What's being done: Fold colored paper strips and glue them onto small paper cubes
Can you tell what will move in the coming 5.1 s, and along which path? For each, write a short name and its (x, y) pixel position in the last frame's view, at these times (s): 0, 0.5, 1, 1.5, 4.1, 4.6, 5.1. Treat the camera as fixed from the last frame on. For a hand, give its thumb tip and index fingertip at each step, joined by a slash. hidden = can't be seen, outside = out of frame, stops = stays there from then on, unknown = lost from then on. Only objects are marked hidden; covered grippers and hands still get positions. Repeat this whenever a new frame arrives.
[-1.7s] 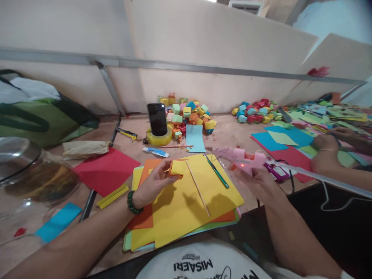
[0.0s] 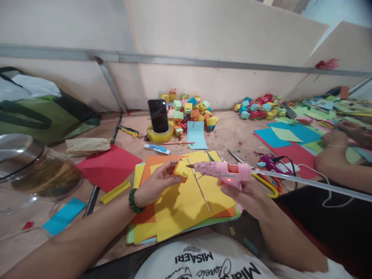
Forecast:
pink hot glue gun: (228, 172) (228, 173) (224, 177) (223, 179) (240, 145) (241, 140) (239, 142)
yellow and orange paper cube: (182, 170) (181, 171) (182, 172) (182, 171) (181, 170) (179, 169) (163, 153)
left hand: (184, 178)/(185, 165) (185, 179)/(186, 166) (185, 179)/(185, 166) (184, 177)/(184, 165) (186, 177)/(185, 165) (184, 173)/(182, 162) (166, 155)/(162, 149)
right hand: (219, 185)/(209, 178) (221, 188)/(211, 180) (210, 193)/(196, 175) (207, 191)/(197, 177) (229, 149)/(228, 153) (234, 141)/(238, 146) (233, 159)/(238, 164)

